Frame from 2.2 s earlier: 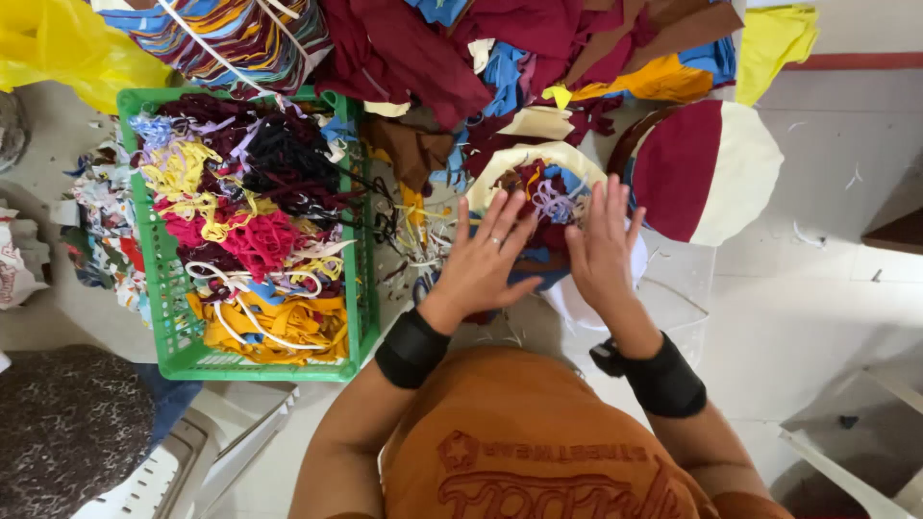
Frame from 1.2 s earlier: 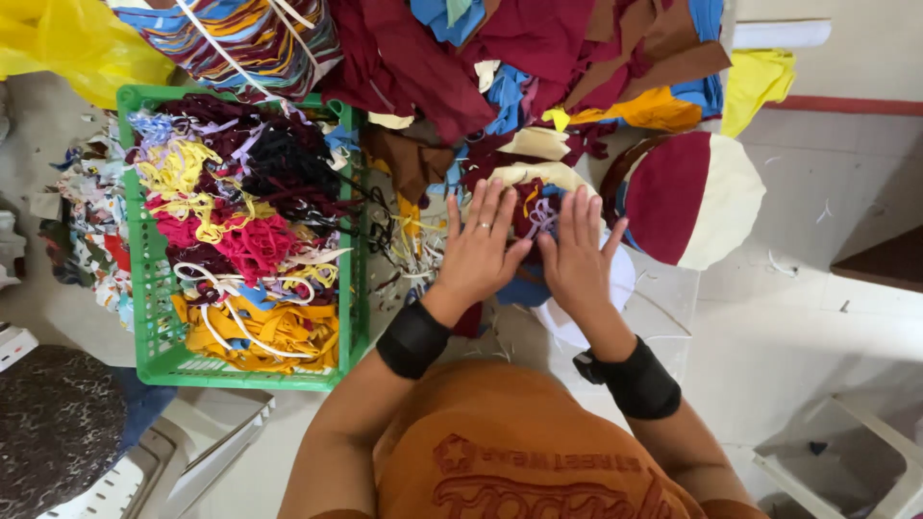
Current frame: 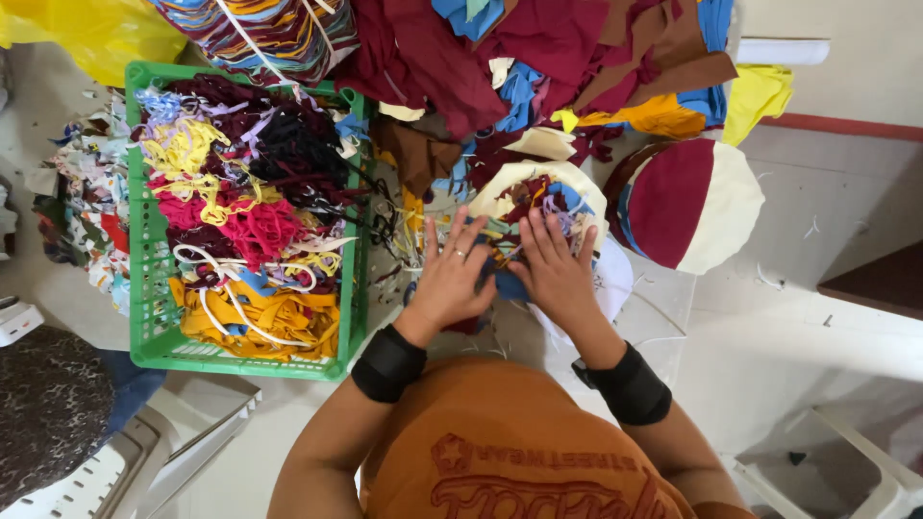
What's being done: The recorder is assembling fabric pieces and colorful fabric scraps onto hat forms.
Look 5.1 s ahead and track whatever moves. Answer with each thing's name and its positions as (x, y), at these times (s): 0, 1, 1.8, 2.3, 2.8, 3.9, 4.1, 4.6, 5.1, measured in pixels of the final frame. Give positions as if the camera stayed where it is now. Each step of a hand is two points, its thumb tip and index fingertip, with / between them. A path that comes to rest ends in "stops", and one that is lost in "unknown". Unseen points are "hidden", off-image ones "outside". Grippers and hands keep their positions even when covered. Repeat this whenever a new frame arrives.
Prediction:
thin pale yellow fabric strip: hidden (483, 230) (472, 229) (521, 212) (512, 207) hidden hidden hidden hidden
left hand: (490, 277)/(487, 253) (472, 237)/(471, 223) (449, 229)/(444, 227) (506, 228)/(498, 222) (468, 243)/(475, 209) (414, 240)/(411, 226) (440, 247)/(443, 199) (543, 234)/(532, 180) (555, 241)/(538, 176)
right hand: (511, 265)/(524, 220) (499, 263)/(492, 230) (498, 265)/(494, 227) (510, 261)/(537, 214) (505, 261)/(526, 214) (527, 245)/(531, 219) (538, 241)/(551, 205) (554, 213)/(573, 172) (537, 223)/(548, 182)

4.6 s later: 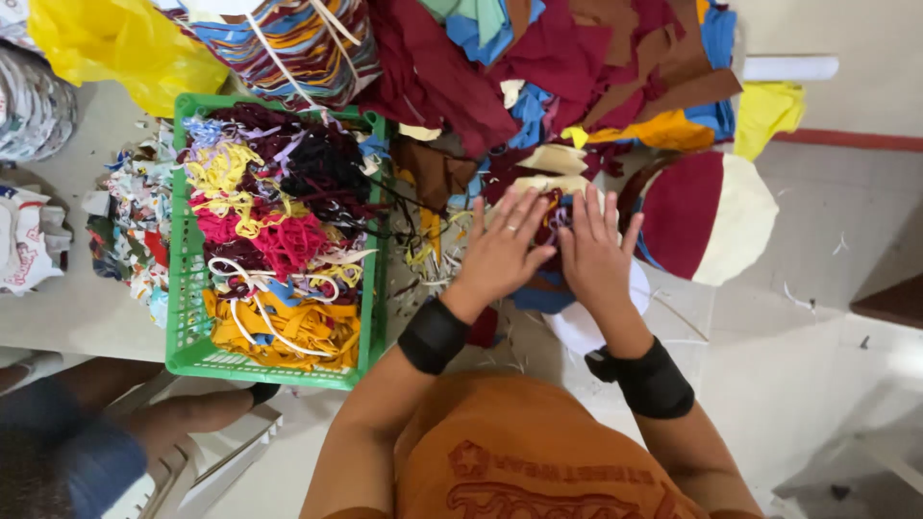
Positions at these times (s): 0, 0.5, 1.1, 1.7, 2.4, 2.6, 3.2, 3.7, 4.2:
left hand: (554, 251)/(542, 199) (565, 258)/(548, 196) (515, 166)/(504, 141) (546, 88)/(550, 77) (545, 45)/(546, 42) (548, 62)/(549, 52) (565, 93)/(582, 41) (527, 155)/(533, 106) (507, 177)/(509, 131)
right hand: (563, 231)/(581, 192) (548, 241)/(558, 202) (600, 194)/(626, 141) (639, 73)/(654, 46) (649, 82)/(652, 76) (684, 90)/(682, 85) (808, 117)/(821, 97) (668, 222)/(687, 187) (653, 213)/(673, 177)

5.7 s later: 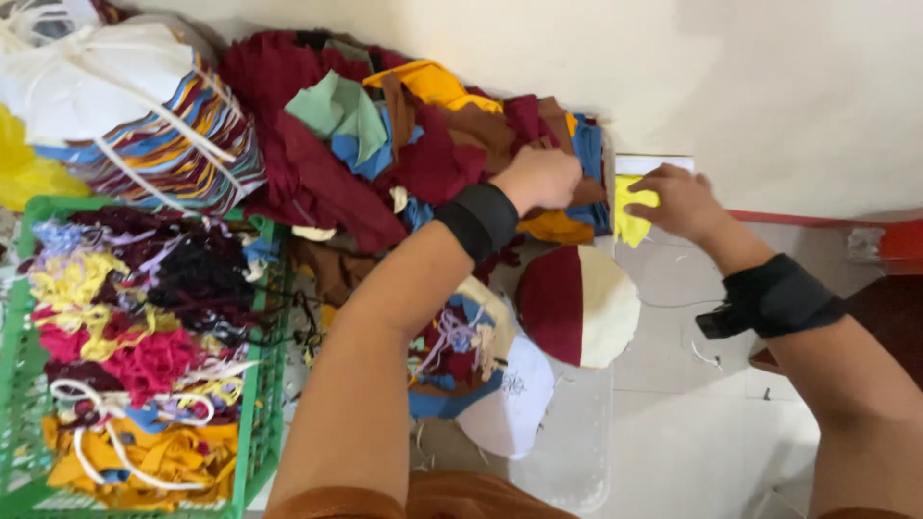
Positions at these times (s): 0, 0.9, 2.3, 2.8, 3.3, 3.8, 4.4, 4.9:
brown fabric piece: (586, 190) (573, 187) (550, 184) (547, 257) (520, 276) (464, 291) (441, 325) (437, 329)
left hand: (563, 193)/(563, 192) (575, 171)/(571, 172) (591, 105)/(594, 109) (486, 143)/(491, 148) (441, 221)/(444, 220) (355, 289)/(365, 276) (376, 359)/(379, 345) (369, 365)/(374, 351)
right hand: (628, 213)/(634, 191) (598, 189)/(597, 177) (581, 199)/(584, 173) (605, 214)/(608, 211) (577, 272)/(587, 252) (551, 320)/(565, 312) (523, 371)/(522, 367) (506, 389)/(505, 372)

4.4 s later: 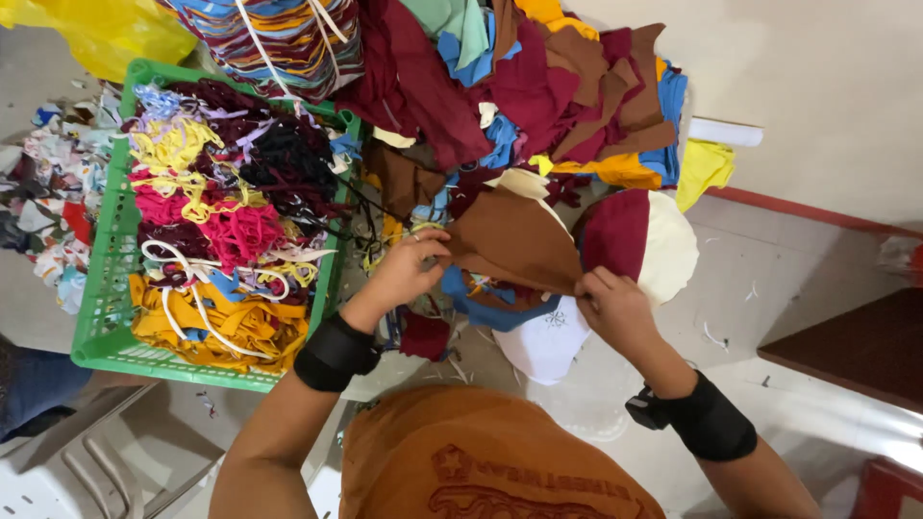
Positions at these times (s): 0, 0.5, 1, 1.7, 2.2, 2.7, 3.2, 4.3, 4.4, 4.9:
left hand: (441, 265)/(445, 253) (431, 271)/(437, 259) (437, 268)/(433, 257) (454, 288)/(438, 286) (452, 314)/(444, 304) (481, 320)/(479, 273) (467, 299)/(465, 291) (471, 296)/(467, 289) (471, 297)/(466, 291) (474, 279)/(466, 264)
right hand: (580, 299)/(582, 293) (562, 312)/(565, 295) (531, 332)/(524, 312) (527, 330)/(523, 308) (512, 334)/(503, 296) (497, 314)/(501, 278) (493, 304)/(496, 273) (547, 310)/(551, 297) (530, 312)/(538, 287) (530, 290)/(539, 250)

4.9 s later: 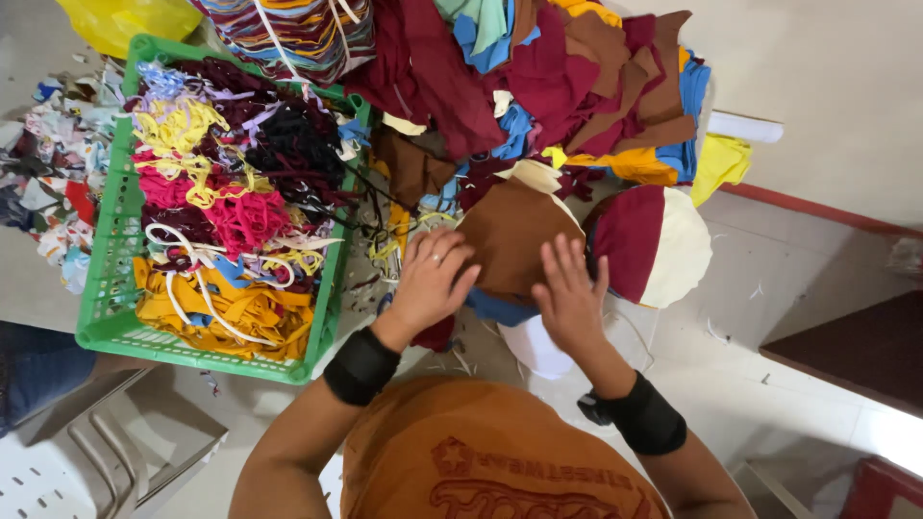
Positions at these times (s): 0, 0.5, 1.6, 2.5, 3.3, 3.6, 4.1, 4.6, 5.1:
brown fabric piece: (516, 236) (530, 222) stops
maroon fabric piece: (457, 107) (457, 107) (457, 107) (483, 59) (567, 36) (564, 91) (556, 83) (570, 63) (573, 80)
left hand: (477, 275)/(470, 260) (522, 266)/(512, 210) (502, 131)/(484, 106) (479, 64)/(468, 67) (533, 14)/outside (584, 53)/(574, 46) (547, 44)/(549, 53) (562, 23)/(537, 46) (557, 53)/(550, 73)
right hand: (534, 288)/(544, 248) (523, 267)/(547, 226) (606, 166)/(616, 130) (581, 122)/(579, 103) (591, 53)/(598, 55) (601, 50)/(591, 36) (585, 70)/(594, 28) (603, 36)/(604, 26) (606, 45)/outside

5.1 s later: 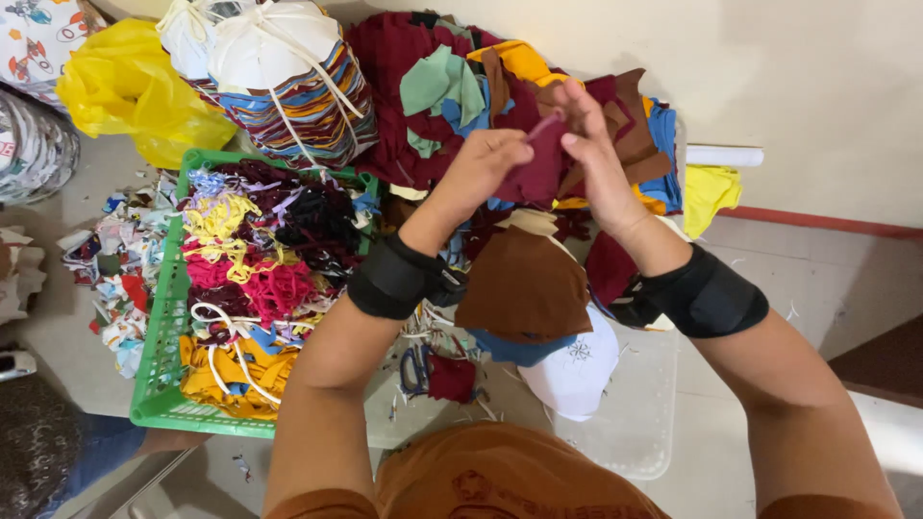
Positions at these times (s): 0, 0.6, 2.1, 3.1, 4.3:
maroon fabric piece: (534, 164) (513, 198) (517, 332) (508, 335) (515, 342)
left hand: (523, 142)/(521, 158) (460, 157)/(470, 165) (455, 309)/(448, 311) (458, 322)/(449, 316) (465, 318)/(450, 301)
right hand: (557, 134)/(565, 86) (581, 234)/(589, 231) (593, 346)/(591, 334) (583, 371)/(562, 355) (564, 339)/(575, 302)

